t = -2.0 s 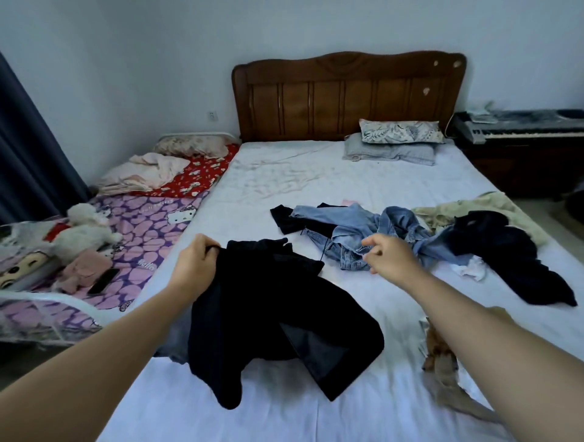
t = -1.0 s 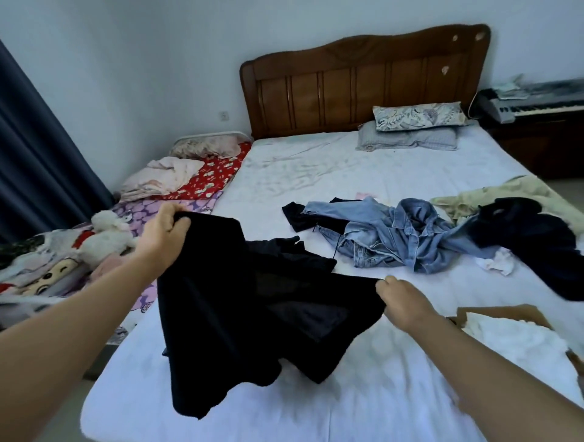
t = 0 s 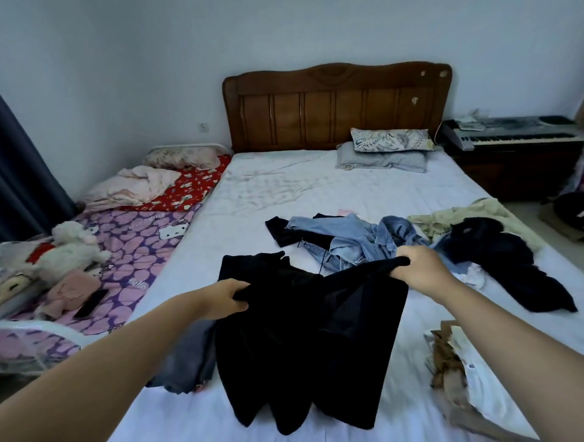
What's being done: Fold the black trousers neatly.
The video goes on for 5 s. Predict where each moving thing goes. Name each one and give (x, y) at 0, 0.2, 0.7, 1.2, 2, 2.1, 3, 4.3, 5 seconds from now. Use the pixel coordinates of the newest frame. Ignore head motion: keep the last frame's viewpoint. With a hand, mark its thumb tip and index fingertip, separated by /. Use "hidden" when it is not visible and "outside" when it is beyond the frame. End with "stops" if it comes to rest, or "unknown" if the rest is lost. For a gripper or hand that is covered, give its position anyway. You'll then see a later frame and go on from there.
black zippered skirt: (306, 342) (305, 351) (319, 336) (318, 371) (347, 381) (346, 386) (343, 393) (344, 393) (344, 376)
left hand: (243, 304)/(252, 303) (245, 313)/(246, 307) (246, 302)/(245, 298) (270, 299)/(274, 298) (306, 338)/(302, 328) (316, 357)/(315, 350) (336, 404)/(342, 391) (334, 410)/(342, 393) (335, 405)/(345, 388)
right hand: (391, 269)/(407, 266) (405, 278)/(418, 273) (406, 288)/(402, 288) (392, 313)/(397, 311) (375, 332)/(376, 326) (365, 347)/(365, 345) (343, 397)/(346, 383) (346, 394)/(344, 383) (344, 344)/(347, 346)

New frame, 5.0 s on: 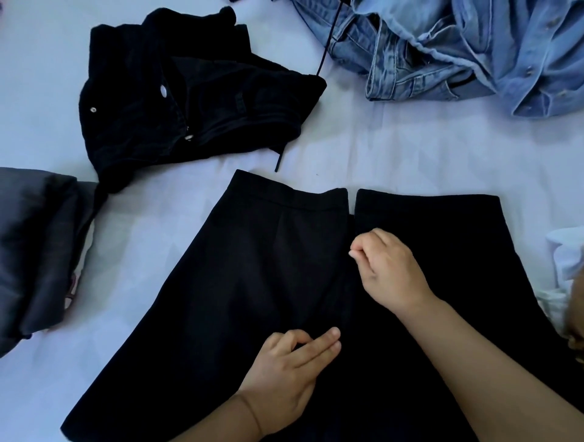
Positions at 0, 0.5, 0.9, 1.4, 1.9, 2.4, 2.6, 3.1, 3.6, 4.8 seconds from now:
black zippered skirt: (342, 333) (348, 330) (346, 331) (349, 337) (344, 336) (345, 332) (343, 332) (344, 333) (343, 329) (354, 339)
left hand: (314, 373)/(340, 341) (316, 376)/(343, 346) (316, 366)/(343, 343) (332, 339)/(346, 321) (332, 336)/(346, 318) (332, 333)/(345, 317) (333, 334)/(346, 318) (333, 335)/(346, 317) (332, 334)/(346, 317) (289, 226)/(281, 200)
right hand: (354, 250)/(358, 256) (365, 201)/(365, 206) (354, 219)/(346, 206) (346, 211)/(350, 211) (341, 207)/(344, 209) (352, 211)/(352, 210) (368, 234)/(364, 226) (370, 228)/(369, 223) (369, 210)/(372, 217) (443, 236)/(485, 210)

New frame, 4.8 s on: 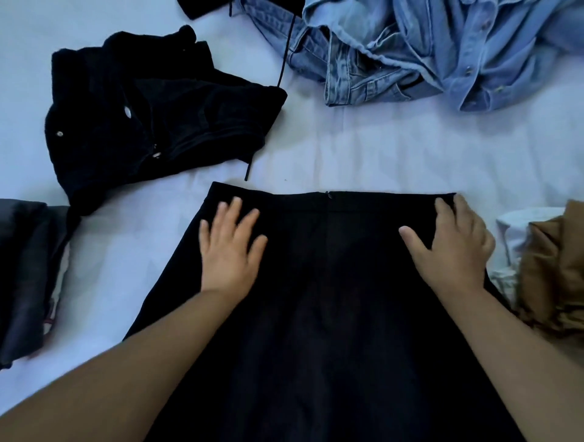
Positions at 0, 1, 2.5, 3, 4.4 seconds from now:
black zippered skirt: (328, 333) (318, 336) (217, 327) (238, 308) (226, 397)
left hand: (261, 231)/(252, 207) (322, 367)/(325, 309) (169, 274)/(148, 232) (211, 212)/(200, 183) (150, 322)/(135, 323)
right hand: (405, 228)/(441, 200) (475, 333)/(474, 345) (262, 301)/(276, 261) (302, 229)/(318, 210) (330, 402)/(313, 392)

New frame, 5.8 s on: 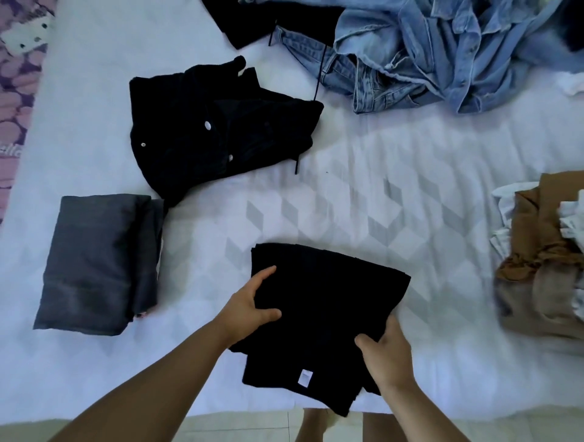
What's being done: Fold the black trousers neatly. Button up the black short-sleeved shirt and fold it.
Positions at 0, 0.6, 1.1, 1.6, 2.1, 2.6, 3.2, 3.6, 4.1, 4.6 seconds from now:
black zippered skirt: (319, 314) (148, 302) outside (54, 260) stops
black shorts with silver buttons: (217, 128) (217, 128) (217, 128) (217, 128) (215, 127) (226, 132) (294, 215) (350, 295) (546, 430) (424, 186)
left hand: (280, 312)/(278, 265) (104, 331)/(82, 297) outside (66, 295)/(31, 285) (199, 231)/(203, 214) (253, 235)/(241, 211) (280, 312)/(252, 260) (301, 323)/(292, 300) unknown
right hand: (362, 338)/(368, 314) (202, 225)/(217, 228) (33, 182)/(29, 148) (112, 204)/(113, 182) (254, 177)/(249, 152) (286, 189)/(281, 184) (365, 293)/(379, 300) (545, 374)/(555, 388) outside unknown

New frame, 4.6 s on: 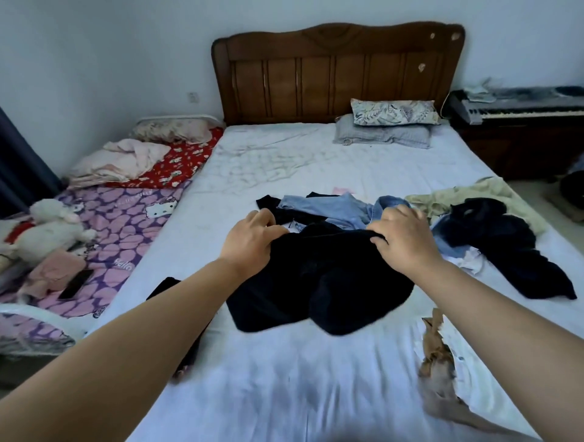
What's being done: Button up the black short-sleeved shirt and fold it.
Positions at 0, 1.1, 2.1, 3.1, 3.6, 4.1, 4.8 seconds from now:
black shorts with silver buttons: (319, 278) (306, 330) (312, 336) stops
left hand: (265, 241)/(283, 237) (290, 371)/(296, 365) (302, 369)/(305, 368) (310, 370)/(309, 369) (312, 366)/(312, 367) (313, 367)/(311, 367) (310, 402)/(308, 391)
right hand: (378, 243)/(372, 234) (327, 367)/(328, 367) (313, 383)/(315, 374) (315, 373)/(314, 366) (314, 376)/(322, 371) (317, 376)/(317, 375) (317, 390)/(315, 384)

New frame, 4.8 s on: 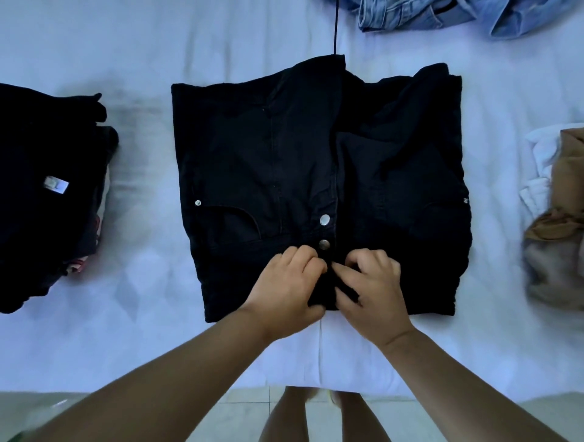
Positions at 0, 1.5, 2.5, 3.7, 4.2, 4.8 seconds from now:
left hand: (326, 301)/(319, 278) (327, 252)/(323, 255) (316, 259)/(319, 249) (323, 257)/(325, 255) (325, 251)/(321, 252) (325, 252)/(320, 247)
right hand: (337, 278)/(331, 265) (334, 261)/(329, 264) (338, 268)/(328, 267) (339, 264)/(331, 260) (329, 257)/(338, 246) (339, 265)/(337, 243)

